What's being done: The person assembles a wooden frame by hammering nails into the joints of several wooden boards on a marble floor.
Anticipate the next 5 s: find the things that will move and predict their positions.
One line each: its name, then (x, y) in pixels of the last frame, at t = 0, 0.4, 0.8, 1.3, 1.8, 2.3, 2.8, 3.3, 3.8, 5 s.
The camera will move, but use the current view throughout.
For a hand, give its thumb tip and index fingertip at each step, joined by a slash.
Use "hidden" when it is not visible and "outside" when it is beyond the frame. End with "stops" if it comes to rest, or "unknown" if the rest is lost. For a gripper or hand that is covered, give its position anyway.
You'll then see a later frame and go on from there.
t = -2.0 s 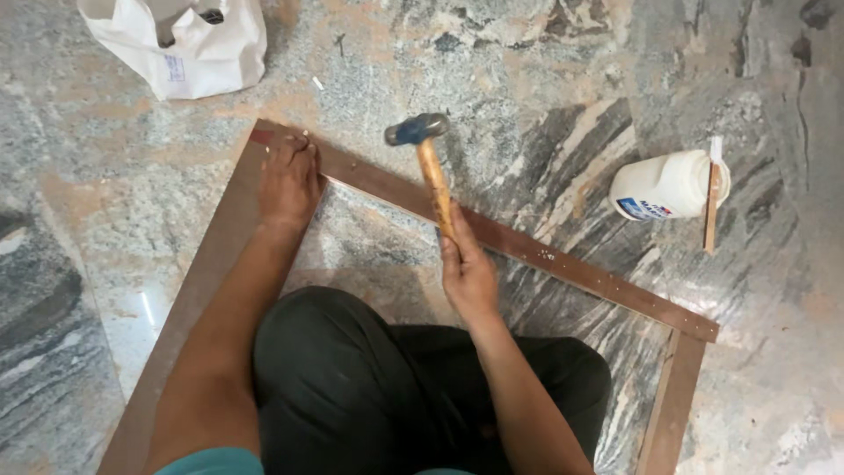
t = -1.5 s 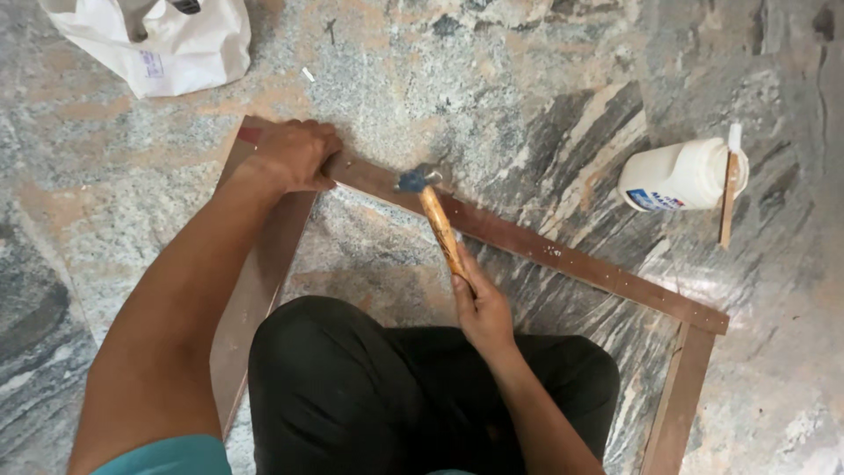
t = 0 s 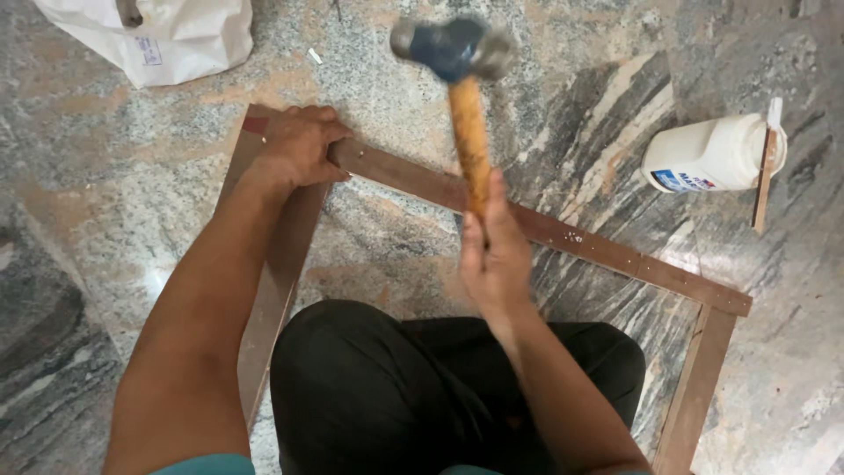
ball-peen hammer with wooden handle: (470, 139) (464, 124) (436, 156) (460, 166) (479, 209) (444, 233) (464, 192) (453, 145) (414, 205) (489, 216)
brown wooden frame: (527, 224) (530, 219) (513, 220) (517, 219) (519, 223) (499, 218) (511, 221) (463, 201) (489, 221) (524, 226)
left hand: (339, 177)/(346, 137) (344, 173)/(350, 132) (341, 180)/(350, 136) (339, 178)/(347, 136) (337, 180)/(345, 137) (343, 179)/(344, 137) (339, 181)/(335, 140) (338, 178)/(338, 140) (330, 180)/(326, 109) outside
right hand: (467, 221)/(491, 179) (474, 222)/(495, 179) (461, 232)/(460, 200) (470, 240)/(488, 207) (460, 245)/(493, 225) (460, 286)/(468, 250) (469, 239)/(474, 195) (471, 172)/(464, 139) (434, 251)/(438, 222) (489, 273)/(507, 238)

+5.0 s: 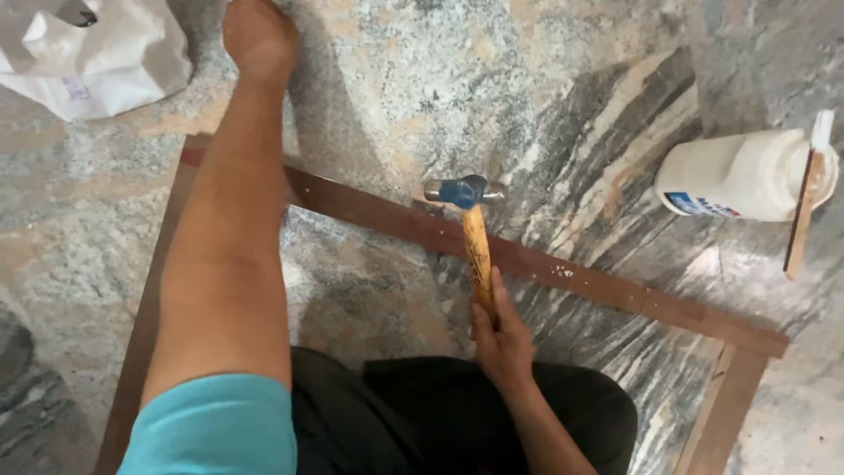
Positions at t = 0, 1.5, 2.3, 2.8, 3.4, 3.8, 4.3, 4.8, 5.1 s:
ball-peen hammer with wooden handle: (477, 248) (496, 269) (557, 261) (572, 300) (659, 390) (579, 323) (546, 321) (602, 330) (701, 329)
brown wooden frame: (517, 260) (505, 284) (568, 331) stops
small metal nail: hidden hidden hidden (396, 269) (418, 295) (418, 237) (378, 201) (464, 222) (462, 213)
left hand: (280, 19)/(277, 21) (230, 116)/(231, 94) (409, 139)/(414, 127) (387, 265)/(380, 250) (409, 273)/(405, 265) (413, 229)/(407, 219) (369, 196)/(359, 194) (458, 216)/(456, 204) (457, 208)/(455, 200)
right hand: (477, 313)/(498, 274) (497, 336)/(510, 291) (527, 320)/(559, 281) (545, 339)/(581, 299) (627, 426)/(666, 375) (565, 360)/(584, 315) (537, 360)/(550, 309) (595, 368)/(609, 318) (672, 370)/(709, 327)

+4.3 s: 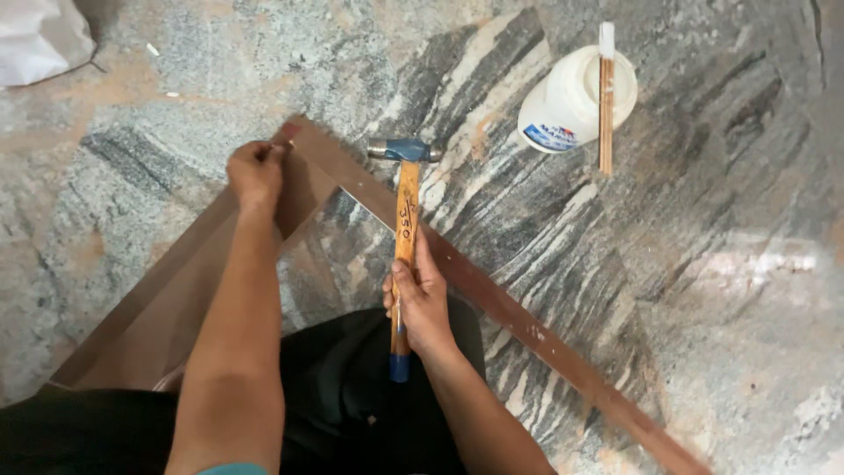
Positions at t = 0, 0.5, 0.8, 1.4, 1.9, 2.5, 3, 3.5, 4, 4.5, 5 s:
ball-peen hammer with wooden handle: (406, 231) (447, 229) (538, 221) (469, 227) (448, 220) (450, 222) (421, 188) (417, 186) (449, 170) (423, 188) (447, 237)
brown wooden frame: (480, 289) (480, 289) (480, 289) (480, 289) (480, 289) (480, 289) (480, 289) (480, 289) (468, 259) (447, 242) (465, 259)
small metal nail: (280, 146) (343, 154) (345, 150) (325, 138) (358, 158) (365, 164) (363, 162) (368, 164) (376, 164) stops
left hand: (280, 149)/(273, 149) (350, 159)/(347, 148) (352, 155)/(350, 148) (336, 140)/(335, 132) (362, 159)/(363, 154) (374, 168)/(375, 164) (372, 173)/(368, 146) (375, 174)/(369, 149) (345, 163)/(332, 125) (344, 161)/(331, 122) (348, 146)/(360, 140)
right hand: (395, 264)/(415, 224) (437, 261)/(460, 223) (511, 261)/(552, 224) (460, 278)/(485, 235) (445, 274)/(466, 232) (451, 275)/(470, 233) (445, 235)/(442, 196) (439, 239)/(435, 204) (454, 225)/(458, 187) (443, 236)/(444, 200) (459, 284)/(469, 252)

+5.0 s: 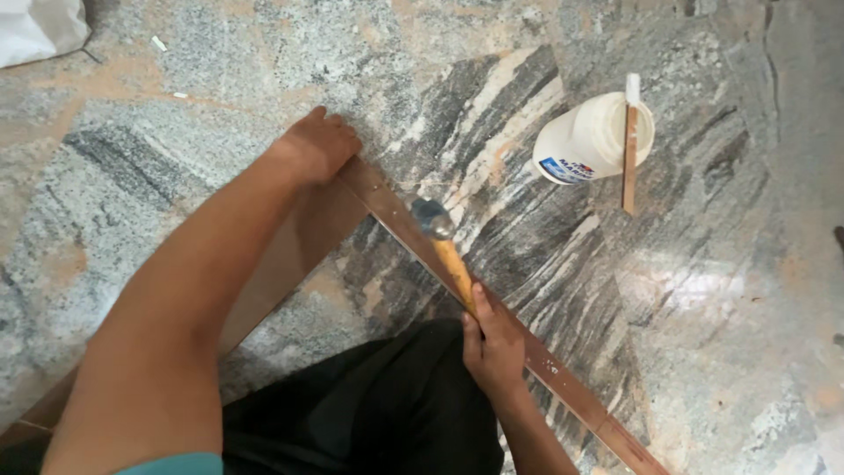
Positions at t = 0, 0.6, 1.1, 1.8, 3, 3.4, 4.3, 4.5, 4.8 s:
ball-peen hammer with wooden handle: (454, 265) (449, 263) (458, 191) (465, 245) (500, 303) (498, 304) (504, 295) (505, 267) (491, 262)
brown wooden frame: (448, 274) (444, 269) (464, 278) (429, 271) (473, 287) (473, 287) (475, 312) (472, 319) (469, 304)
wide brown wooden board: (257, 284) (257, 284) (257, 284) (257, 284) (188, 330) (148, 303) (158, 296) stops
left hand: (333, 161)/(346, 154) (343, 147)/(350, 142) (341, 149)/(346, 148) (343, 218)/(296, 157) (327, 272)/(291, 241) (289, 209)/(206, 165) (342, 209)/(360, 172) (347, 221)/(359, 178) (370, 256)/(368, 172)
right hand: (466, 313)/(479, 283) (463, 310)/(475, 278) (468, 210)/(462, 185) (463, 265)/(459, 244) (504, 331)/(507, 303) (502, 330)/(508, 301) (508, 337)/(525, 303) (509, 313)/(528, 282) (497, 307)/(513, 273)

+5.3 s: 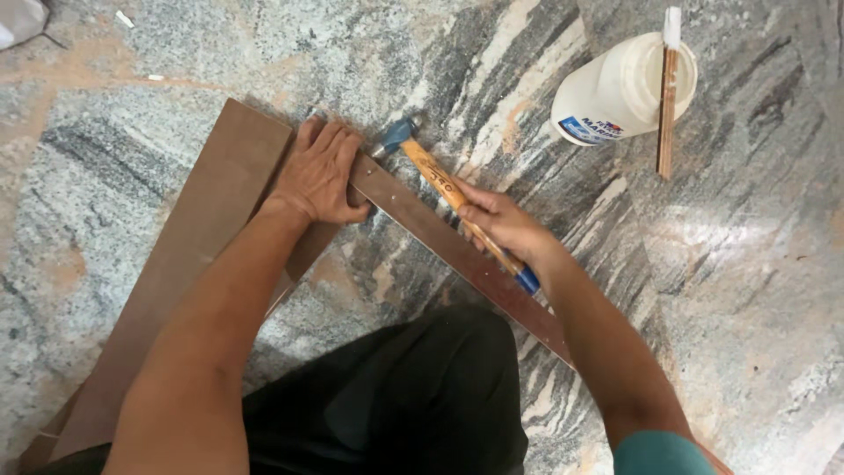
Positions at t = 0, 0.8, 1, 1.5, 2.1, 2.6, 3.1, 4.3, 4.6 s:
ball-peen hammer with wooden handle: (446, 191) (452, 195) (416, 196) (412, 202) (495, 209) (456, 207) (409, 194) (520, 289) (518, 282)
brown wooden frame: (494, 281) (463, 260) (443, 243) (444, 249) (474, 269) (453, 253) (444, 252) (484, 279) (484, 279)
left hand: (364, 207)/(357, 136) (362, 207)/(353, 139) (361, 211)/(354, 139) (362, 206)/(355, 140) (361, 205)/(351, 135) (362, 206)/(354, 138) (360, 208)/(351, 138) (55, 47)/(47, 47) (145, 85)/(130, 68)
right hand: (461, 209)/(453, 177) (468, 251)/(476, 211) (451, 252)/(444, 216) (449, 251)/(444, 215) (482, 248)/(500, 220) (469, 245)/(467, 216) (460, 244)/(444, 216) (520, 340)/(540, 302) (514, 337)/(537, 302)

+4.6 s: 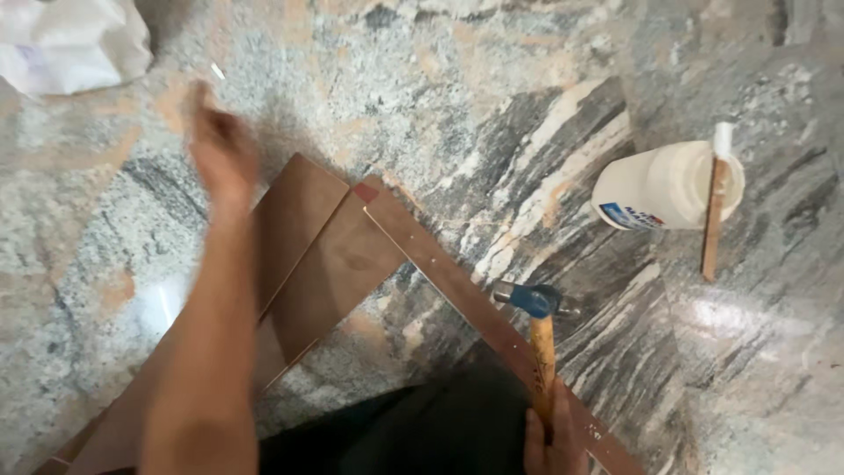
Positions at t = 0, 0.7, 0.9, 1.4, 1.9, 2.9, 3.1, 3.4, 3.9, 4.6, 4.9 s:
ball-peen hammer with wooden handle: (543, 356) (540, 366) (536, 359) (436, 233) (478, 244) (478, 252) (483, 248) (493, 252) (507, 236) (488, 232) (465, 245)
brown wooden frame: (514, 354) (514, 354) (514, 354) (514, 354) (514, 354) (493, 353) (546, 463) stops
left hand: (231, 123)/(222, 108) (388, 199)/(386, 192) (387, 202)/(383, 189) (385, 203)/(367, 176) (405, 220)/(378, 172) (361, 250)/(403, 162) (398, 254)/(354, 177) (421, 268)/(352, 221) (406, 271)/(364, 219) (406, 271)/(355, 220) (408, 274)/(355, 221)
right hand: (534, 413)/(561, 381) (527, 415)/(558, 380) (532, 399)/(560, 367) (469, 286)/(462, 247) (484, 296)/(498, 257) (485, 302)/(500, 270) (487, 299)/(504, 267) (502, 274)/(507, 241) (518, 254)/(511, 224) (499, 291)/(511, 251) (487, 291)/(490, 254)

